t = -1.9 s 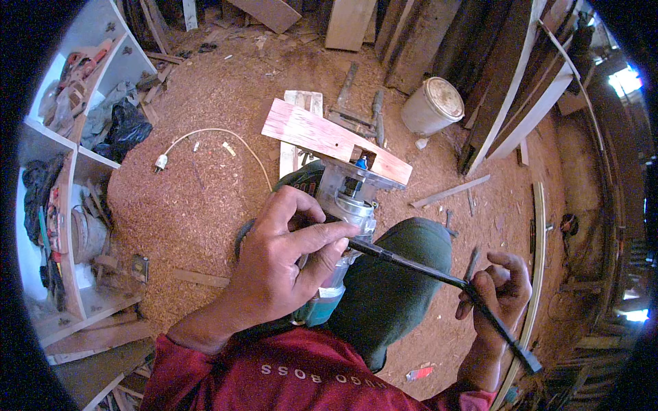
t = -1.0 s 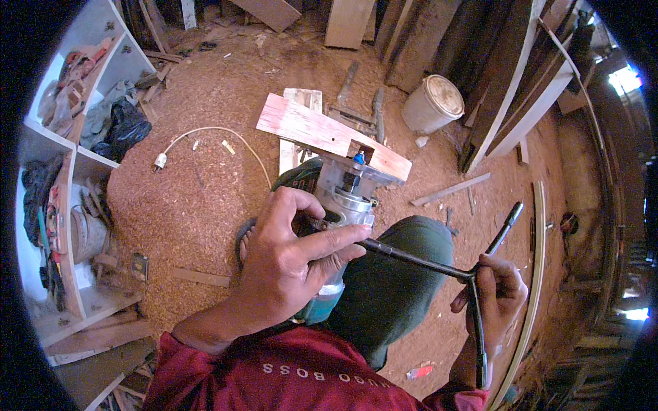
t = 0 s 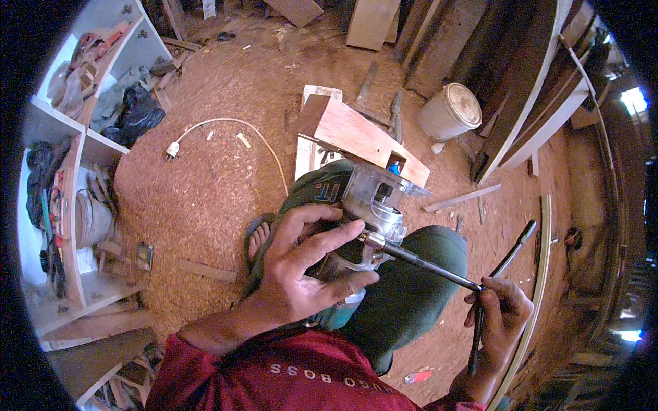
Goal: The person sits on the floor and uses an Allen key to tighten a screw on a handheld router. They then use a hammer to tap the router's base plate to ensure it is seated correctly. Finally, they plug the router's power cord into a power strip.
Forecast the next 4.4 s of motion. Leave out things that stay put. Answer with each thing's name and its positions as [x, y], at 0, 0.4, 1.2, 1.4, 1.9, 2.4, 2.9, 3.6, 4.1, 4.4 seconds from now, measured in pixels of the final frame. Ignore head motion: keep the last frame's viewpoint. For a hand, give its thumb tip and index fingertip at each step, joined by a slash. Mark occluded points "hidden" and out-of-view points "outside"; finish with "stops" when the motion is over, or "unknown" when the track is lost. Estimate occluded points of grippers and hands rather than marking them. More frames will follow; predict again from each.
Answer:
silver and teal handheld router with wooden fence: [368, 228] [366, 225] [366, 228] [366, 227] [366, 225] [366, 228] [364, 227] [371, 228] [362, 221] [355, 219]
black Y-shaped socket wrench: [481, 289] [484, 297] [484, 297] [481, 299] [483, 296] [480, 291] [483, 291] [484, 291] [487, 288] [488, 271]
right hand: [485, 291]/[490, 277] [479, 306]/[483, 291] [480, 304]/[487, 290] [482, 300]/[487, 297] [483, 312]/[486, 296] [492, 284]/[498, 269] [490, 290]/[499, 273] [496, 279]/[497, 261] [475, 313]/[493, 282] [473, 293]/[493, 263]

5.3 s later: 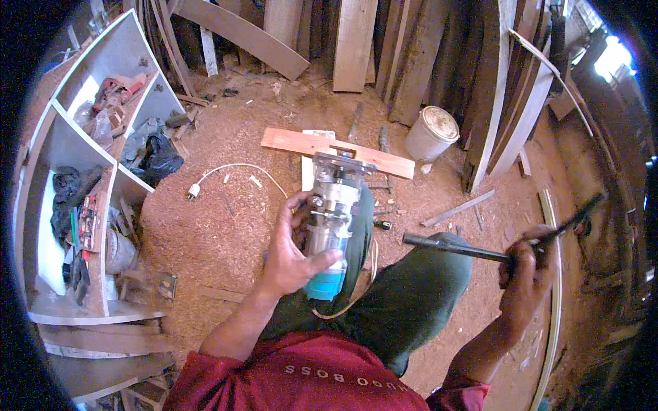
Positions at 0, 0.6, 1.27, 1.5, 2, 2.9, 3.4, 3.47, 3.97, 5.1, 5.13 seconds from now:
silver and teal handheld router with wooden fence: [332, 211] [311, 182] [342, 183] [340, 177] [342, 178] [335, 177] [343, 174] [343, 172] [335, 177] [342, 179] [341, 178]
black Y-shaped socket wrench: [514, 258] [434, 223] [399, 202] [392, 199] [391, 197] [391, 196] [461, 182] [480, 194] [464, 187] [384, 203] [383, 202]
left hand: [340, 253]/[309, 193] [260, 191]/[323, 187] [316, 176]/[345, 175] [316, 168]/[342, 169] [329, 172]/[346, 173] [299, 158]/[342, 172] [308, 163]/[343, 164] [313, 163]/[343, 163] [305, 160]/[352, 171] [334, 181]/[337, 171] [335, 180]/[338, 170]
right hand: [523, 238]/[522, 234] [386, 215]/[387, 197] [362, 193]/[379, 182] [361, 187]/[374, 174] [360, 185]/[374, 164] [365, 192]/[364, 167] [470, 160]/[456, 177] [499, 160]/[488, 170] [479, 155]/[487, 148] [344, 197]/[367, 173] [343, 196]/[367, 173]

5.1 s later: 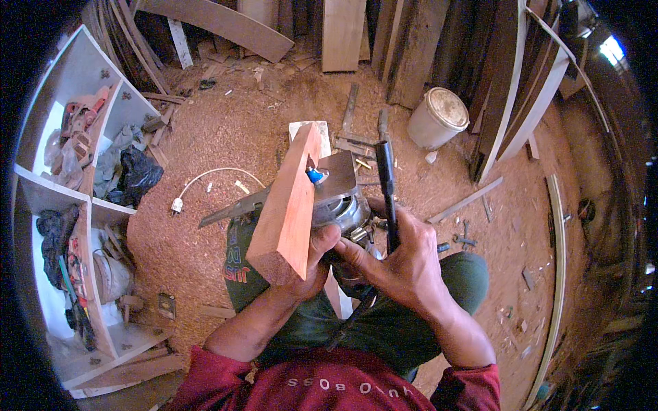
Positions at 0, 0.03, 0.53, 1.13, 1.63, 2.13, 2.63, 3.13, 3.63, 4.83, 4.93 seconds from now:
silver and teal handheld router with wooden fence: [339, 218] [339, 218] [337, 226] [325, 238] [324, 240] [317, 221] [317, 224] [317, 224] [313, 225] [316, 232] [316, 234]
black Y-shaped socket wrench: [394, 252] [393, 252] [386, 261] [468, 255] [447, 355] [522, 269] [472, 230] [466, 228] [480, 201] [469, 215] [471, 223]
left hand: [330, 228]/[333, 198] [331, 229]/[333, 198] [336, 240]/[331, 189] [311, 239]/[323, 200] [268, 231]/[329, 199] [295, 236]/[320, 184] [302, 223]/[318, 185] [297, 220]/[324, 187] [300, 223]/[318, 186] [320, 240]/[315, 184] [315, 248]/[311, 183]
right hand: [343, 247]/[372, 208] [342, 248]/[373, 209] [337, 263]/[367, 205] [404, 278]/[425, 233] outside [550, 243]/[550, 226] [478, 218]/[495, 191] [472, 220]/[495, 209] [472, 195]/[498, 141] [466, 206]/[461, 232] [469, 209]/[460, 226]

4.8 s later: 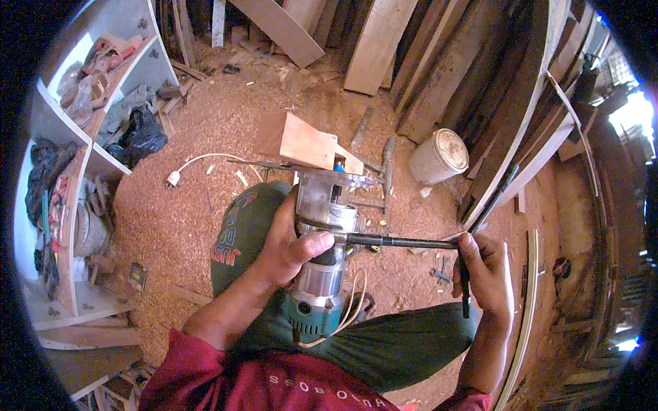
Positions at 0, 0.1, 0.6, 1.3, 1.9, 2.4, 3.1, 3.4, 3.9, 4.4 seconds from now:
silver and teal handheld router with wooden fence: [324, 232] [324, 234] [318, 241] [320, 236] [348, 266] [346, 238] [345, 243] [347, 246] [346, 246] [340, 244]
black Y-shaped socket wrench: [462, 245] [463, 251] [461, 260] [487, 254] [353, 365] [371, 313] [361, 319] [361, 319] [361, 319] [355, 320]
left hand: [331, 239]/[329, 188] [326, 245]/[326, 186] [311, 242]/[318, 191] [313, 244]/[312, 189] [290, 242]/[372, 185] [363, 256]/[344, 181] [368, 245]/[354, 202] [370, 250]/[353, 198] [368, 249]/[357, 206] [366, 241]/[351, 206]
right hand: [461, 236]/[451, 260] [464, 238]/[453, 253] [463, 247]/[453, 252] [478, 245]/[467, 236] [345, 360]/[321, 295] [326, 322]/[361, 269] [324, 320]/[338, 279] stops

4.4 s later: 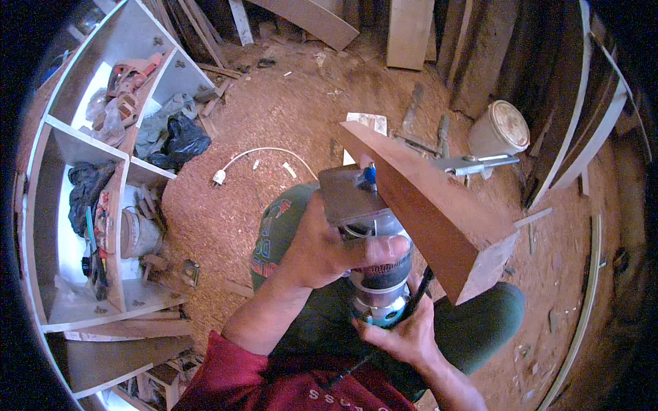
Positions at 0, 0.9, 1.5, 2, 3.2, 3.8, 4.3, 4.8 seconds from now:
silver and teal handheld router with wooden fence: [377, 245] [379, 241] [381, 242] [382, 243] [380, 249] [377, 253] [373, 255] [421, 213]
black Y-shaped socket wrench: [396, 327] [406, 326] [403, 327] [398, 325] [401, 326] [399, 331] [396, 333] [423, 320]
left hand: [398, 247]/[385, 201] [392, 259]/[383, 188] [389, 261]/[392, 199] [391, 254]/[388, 200] [387, 263]/[383, 195] [383, 268]/[378, 193] [379, 263]/[369, 190] [378, 220]/[423, 212]
right hand: [360, 324]/[385, 278] [354, 339]/[381, 279] [353, 338]/[378, 280] [354, 328]/[384, 278] [355, 339]/[383, 280] [355, 341]/[389, 278] [350, 344]/[380, 282] [387, 333]/[385, 272]

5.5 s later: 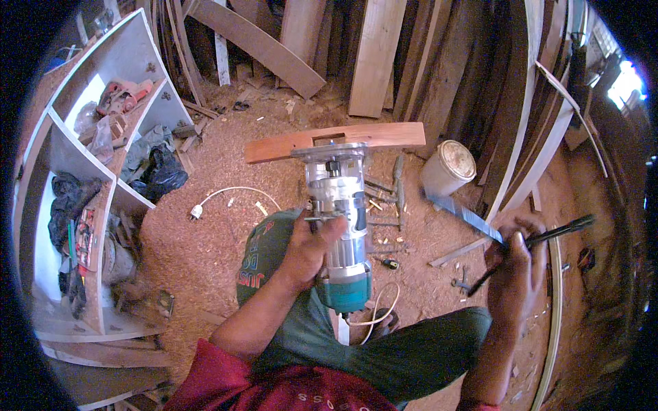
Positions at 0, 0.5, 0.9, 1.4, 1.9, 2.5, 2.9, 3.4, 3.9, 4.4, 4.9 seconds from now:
silver and teal handheld router with wooden fence: [337, 211] [353, 212] [362, 214] [364, 215] [362, 215] [365, 217] [366, 216] [366, 215] [364, 216] [366, 219] [371, 218]
black Y-shaped socket wrench: [511, 250] [471, 240] [471, 239] [474, 243] [472, 234] [471, 252] [474, 248] [471, 253] stops
left hand: [341, 219]/[353, 210] [380, 235]/[352, 203] [386, 238]/[358, 204] [387, 237]/[360, 206] [387, 234]/[354, 200] [387, 238]/[364, 208] [388, 239]/[359, 208] [387, 237]/[354, 200] [388, 238]/[360, 208] [388, 242]/[361, 211] [391, 245]/[360, 209]
right hand: [519, 232]/[513, 225] [461, 249]/[469, 241] [465, 249]/[469, 241] [463, 256]/[464, 243] [467, 238]/[485, 209] [474, 260]/[472, 225] [458, 250]/[471, 224] [476, 234]/[466, 271] [452, 268]/[462, 250] [446, 266]/[454, 246] [452, 259]/[452, 244]

